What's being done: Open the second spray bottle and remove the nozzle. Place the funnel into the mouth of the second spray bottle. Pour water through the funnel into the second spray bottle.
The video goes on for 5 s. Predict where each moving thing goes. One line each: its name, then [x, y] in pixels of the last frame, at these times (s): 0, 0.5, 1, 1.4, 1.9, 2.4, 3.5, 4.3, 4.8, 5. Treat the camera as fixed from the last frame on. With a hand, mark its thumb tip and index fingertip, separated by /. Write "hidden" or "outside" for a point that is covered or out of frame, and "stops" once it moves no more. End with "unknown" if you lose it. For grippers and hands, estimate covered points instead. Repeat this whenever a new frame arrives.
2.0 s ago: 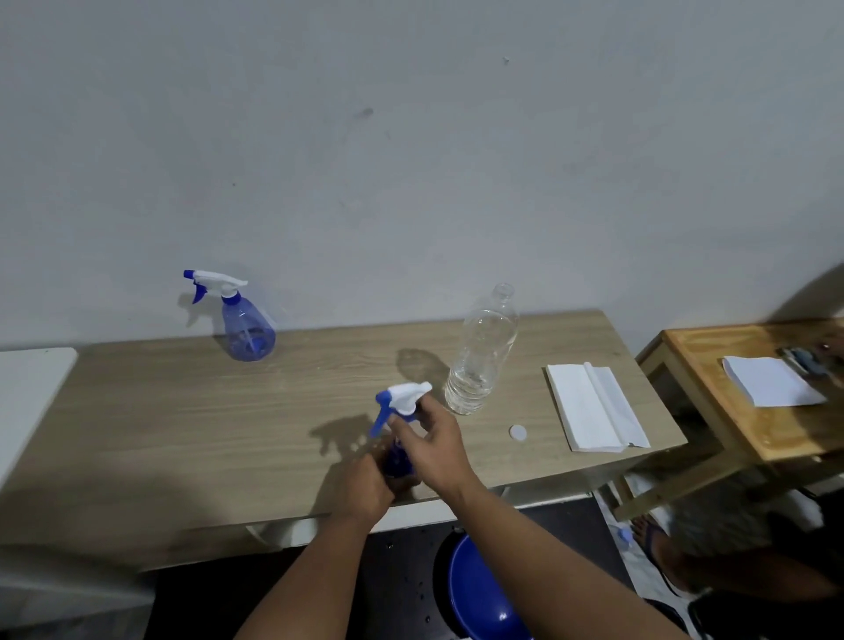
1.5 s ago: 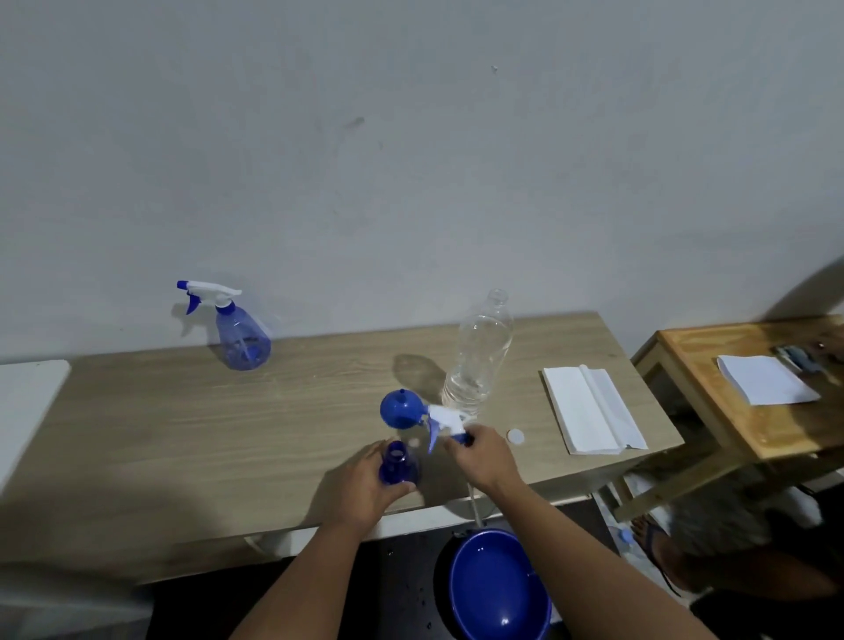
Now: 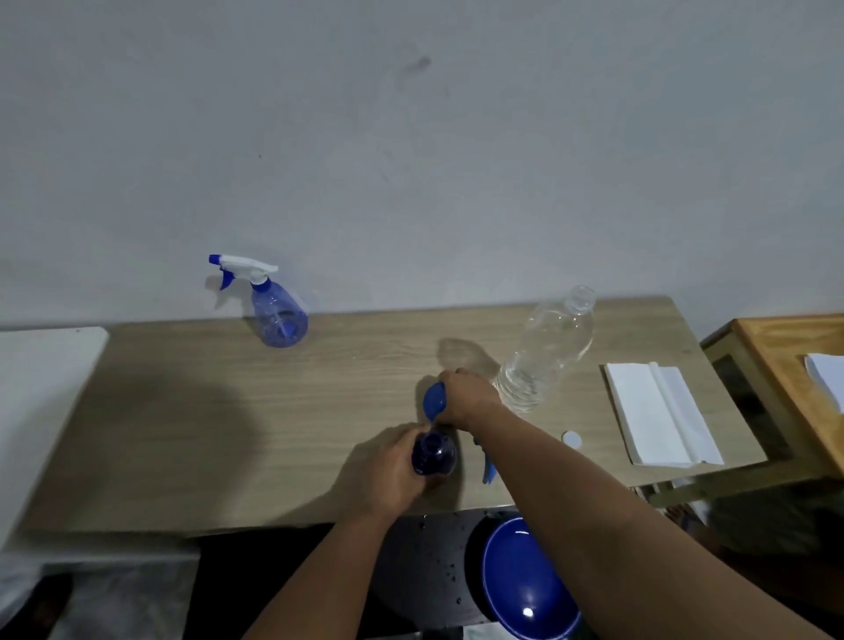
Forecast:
dark blue spray bottle body: [434, 453] [429, 438] [425, 436] [430, 441] [426, 449] [433, 458] [435, 466] stops
blue funnel: [437, 400] [426, 357] [425, 401] [433, 411] stops
clear plastic water bottle: [546, 350] [546, 350] [546, 350] [546, 350] [546, 350] [539, 357] [523, 456] [561, 506] [565, 517] [566, 516]
left hand: [438, 466]/[429, 427] [443, 469]/[428, 433] [437, 453]/[436, 430] [435, 450]/[432, 432] [442, 480]/[398, 401] [458, 466]/[409, 378] [458, 459]/[430, 392] [452, 457]/[427, 393] stops
right hand: [439, 422]/[446, 388] [413, 360]/[433, 329] [418, 435]/[442, 374] [422, 426]/[443, 382] [543, 429]/[553, 416] [515, 351]/[567, 322] [480, 435]/[489, 372] [489, 477]/[492, 427] [488, 494]/[493, 461] [491, 494]/[496, 461]

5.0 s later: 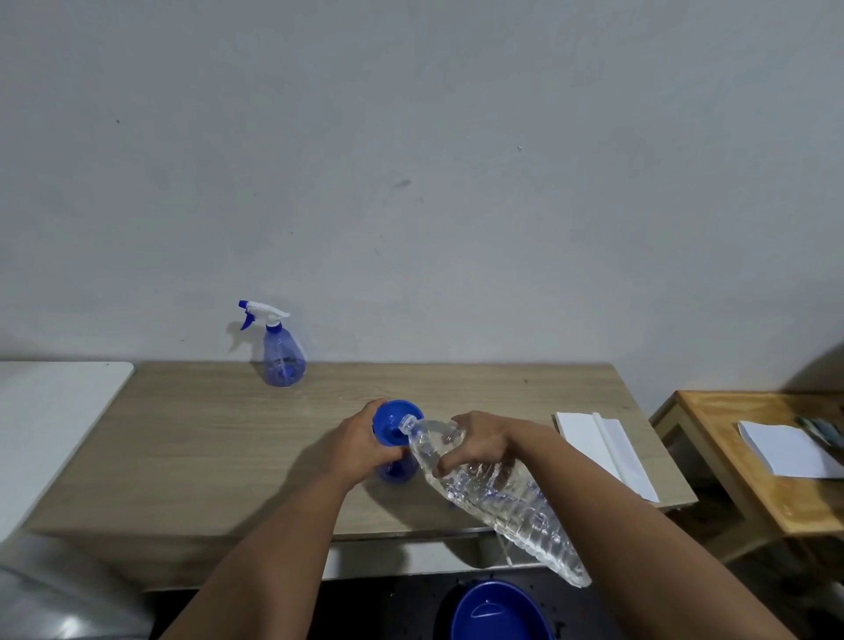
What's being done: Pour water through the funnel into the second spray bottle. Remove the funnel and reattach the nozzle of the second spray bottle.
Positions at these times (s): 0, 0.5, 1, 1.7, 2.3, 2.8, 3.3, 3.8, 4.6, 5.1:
dark blue spray bottle body: [398, 468] [397, 467] [397, 467] [398, 462] [399, 462] [398, 459] [402, 460] [402, 464] [396, 457] [383, 454]
blue funnel: [397, 422] [397, 422] [396, 422] [397, 421] [399, 422] [399, 422] [390, 419] [385, 419] [424, 404] [407, 423]
clear plastic water bottle: [498, 499] [501, 499] [502, 493] [491, 372] [484, 384] [485, 377] stops
left hand: [411, 456]/[396, 407] [413, 453]/[401, 409] [414, 453]/[400, 409] [414, 451]/[391, 404] [416, 453]/[392, 402] [402, 468]/[359, 402] [405, 471]/[390, 451] [406, 462]/[391, 460] [396, 466]/[394, 456] [382, 462]/[380, 451]
right hand: [438, 475]/[447, 459] [437, 477]/[448, 459] [448, 463]/[451, 431] [473, 359]/[501, 334] [463, 404]/[498, 372] [466, 441]/[478, 455] [378, 442]/[404, 403] [392, 447]/[400, 419] [416, 426]/[434, 405] [412, 443]/[427, 422]

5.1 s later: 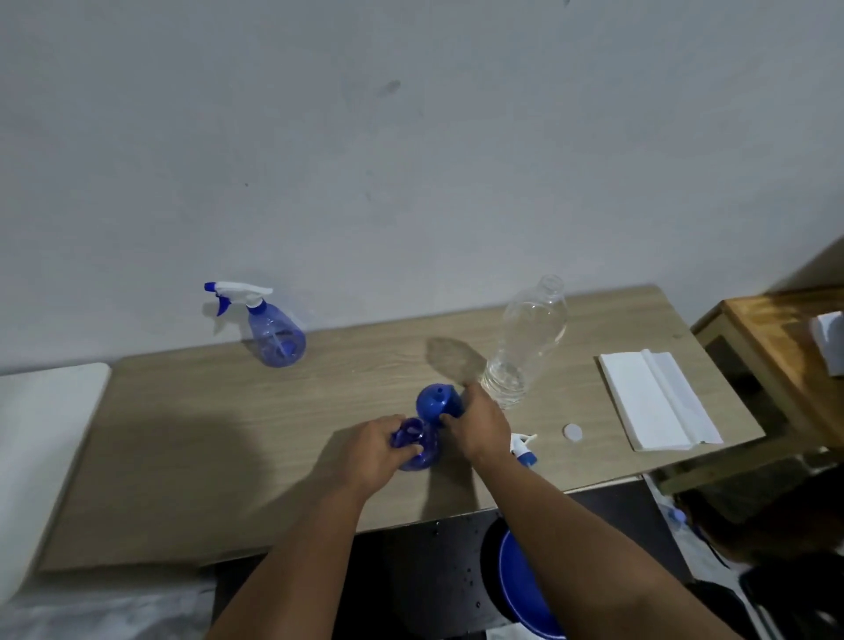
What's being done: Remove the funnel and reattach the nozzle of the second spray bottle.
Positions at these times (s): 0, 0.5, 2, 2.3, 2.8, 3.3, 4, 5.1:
dark blue spray bottle body: [415, 443] [422, 446] [427, 460] [428, 458] [430, 470] stops
white and blue spray nozzle: [521, 447] [507, 447] [442, 364] [431, 375] [423, 436] [418, 433] [419, 439] [436, 441]
left hand: [416, 454]/[411, 439] [426, 455]/[421, 439] [435, 472]/[425, 453] [436, 466]/[427, 447] [420, 468]/[423, 453] [430, 468]/[421, 468] [428, 466]/[424, 454] [431, 477]/[431, 472]
right hand: [444, 419]/[458, 391] [510, 451]/[534, 441] [441, 380]/[438, 364] [434, 389]/[429, 375] [427, 446]/[422, 429] [423, 445]/[422, 432] [423, 454]/[426, 425] [429, 461]/[434, 446]

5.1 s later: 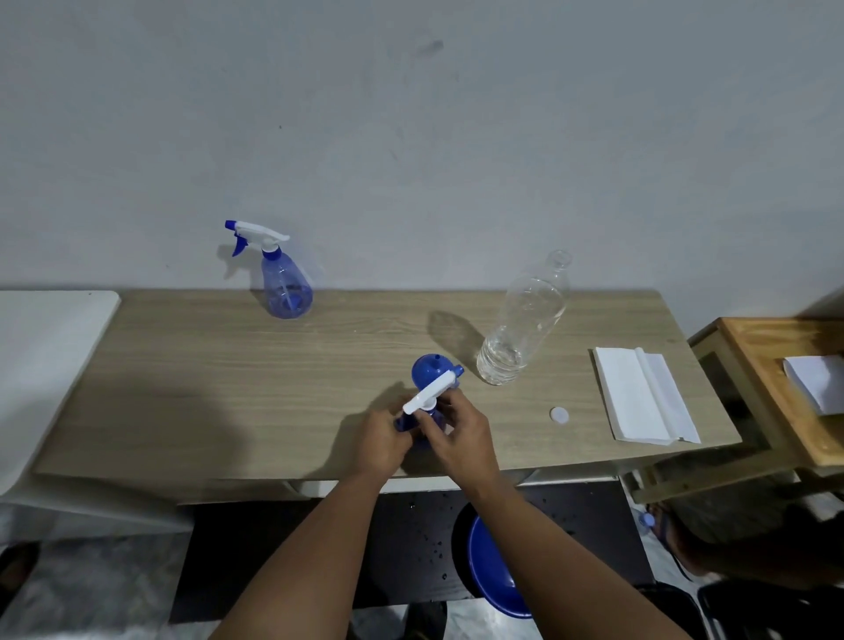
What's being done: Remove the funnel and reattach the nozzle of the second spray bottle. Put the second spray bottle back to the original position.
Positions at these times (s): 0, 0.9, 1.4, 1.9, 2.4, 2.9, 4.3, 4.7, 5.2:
dark blue spray bottle body: [417, 429] [417, 426] [419, 448] [373, 488] [328, 509] [320, 509] [192, 401] [156, 315] [210, 293]
white and blue spray nozzle: [431, 392] [435, 389] [446, 404] [320, 425] [253, 435] [238, 434] [118, 337] [84, 253] [182, 248]
left hand: [420, 434]/[420, 428] [407, 431]/[417, 428] [421, 460]/[422, 450] [254, 458]/[234, 427] [192, 457]/[165, 430] [181, 450]/[156, 416] [194, 441]/[177, 377] [172, 331]/[151, 302] [207, 305]/[207, 282]
right hand: [420, 416]/[427, 402] [413, 407]/[428, 398] [426, 416]/[439, 377] [322, 446]/[321, 454] [244, 447]/[269, 462] [229, 447]/[257, 462] [126, 361]/[125, 355] [115, 297]/[124, 279] [193, 274]/[197, 261]

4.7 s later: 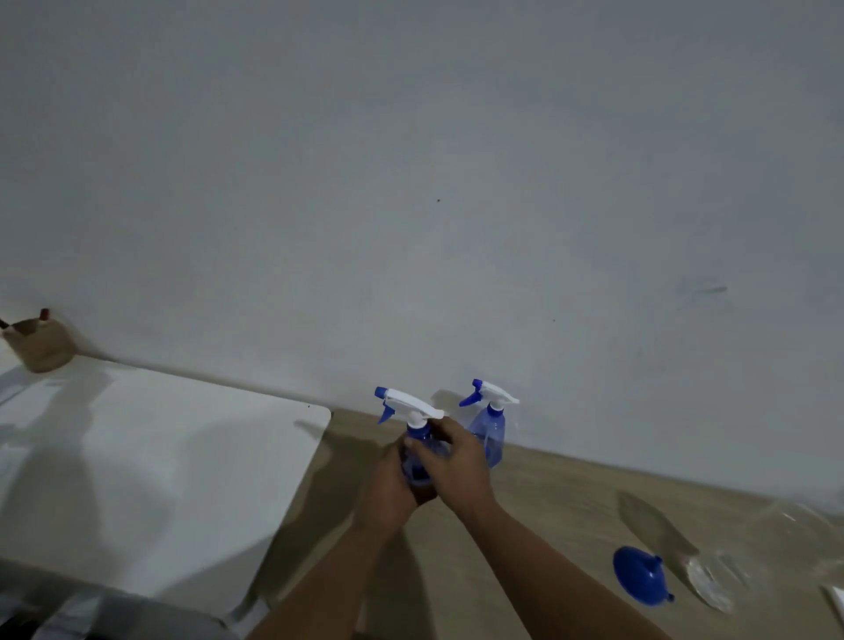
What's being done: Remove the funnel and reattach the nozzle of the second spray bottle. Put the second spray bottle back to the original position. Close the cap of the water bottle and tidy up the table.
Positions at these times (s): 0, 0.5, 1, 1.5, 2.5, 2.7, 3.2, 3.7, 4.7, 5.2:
dark blue spray bottle body: [422, 462] [419, 432] [425, 435] stops
white and blue spray nozzle: [407, 405] [420, 393] stops
clear plastic water bottle: [762, 557] [762, 557] [762, 557] [762, 557] [777, 549] [774, 551] [796, 559] [781, 559] [801, 571] [804, 567]
left hand: [445, 485]/[433, 453] [421, 445]/[423, 423] [422, 457]/[415, 449] [610, 560]/[595, 533] outside/[811, 488] outside/[798, 495] outside/[833, 494] outside/[800, 487] outside/[837, 506] outside/[812, 490]
right hand: [410, 444]/[416, 428] [420, 416]/[422, 403] [442, 454]/[442, 446] [689, 629]/[683, 629] outside outside outside outside outside outside

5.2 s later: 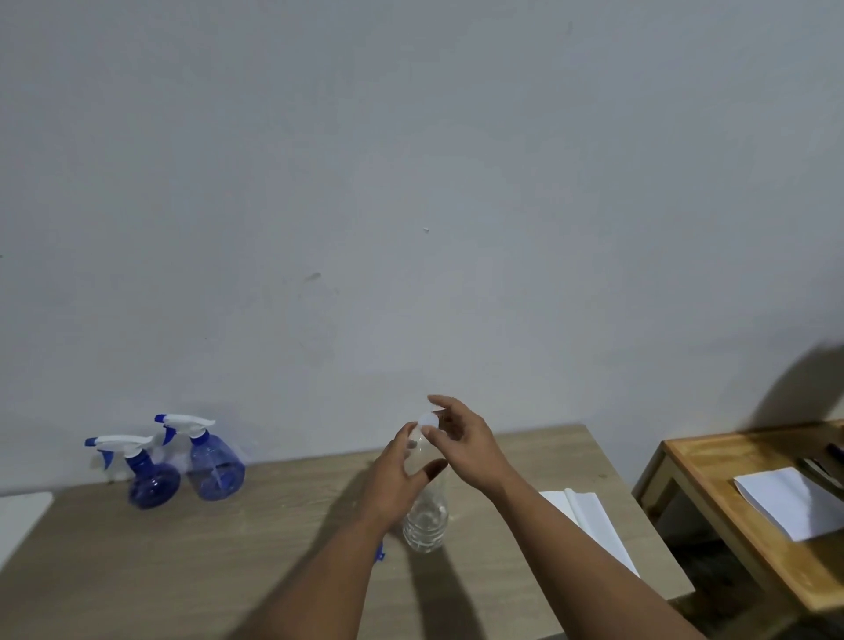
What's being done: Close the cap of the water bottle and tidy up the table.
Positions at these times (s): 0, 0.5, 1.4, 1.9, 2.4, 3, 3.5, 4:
blue funnel: [380, 552] [376, 550] [369, 548] [371, 543] [352, 470] [344, 468] stops
clear plastic water bottle: [426, 488] [425, 492] [427, 480] [425, 480] [391, 417] [379, 416] stops
white bottle cap: [429, 421] [430, 427] [430, 424] [427, 424] [388, 363] [379, 363] stops
left hand: [448, 461]/[418, 421] [451, 467]/[429, 427] [389, 566]/[357, 507] [378, 552]/[359, 514] [359, 476]/[344, 456] [347, 488]/[327, 459] [393, 523]/[383, 495] [595, 550]/[579, 524]
right hand: [424, 431]/[426, 409] [421, 433]/[431, 428] [407, 511]/[431, 470] [404, 513]/[426, 477] [372, 443]/[397, 416] [363, 460]/[411, 426] [474, 550]/[503, 540] [615, 534]/[622, 524]

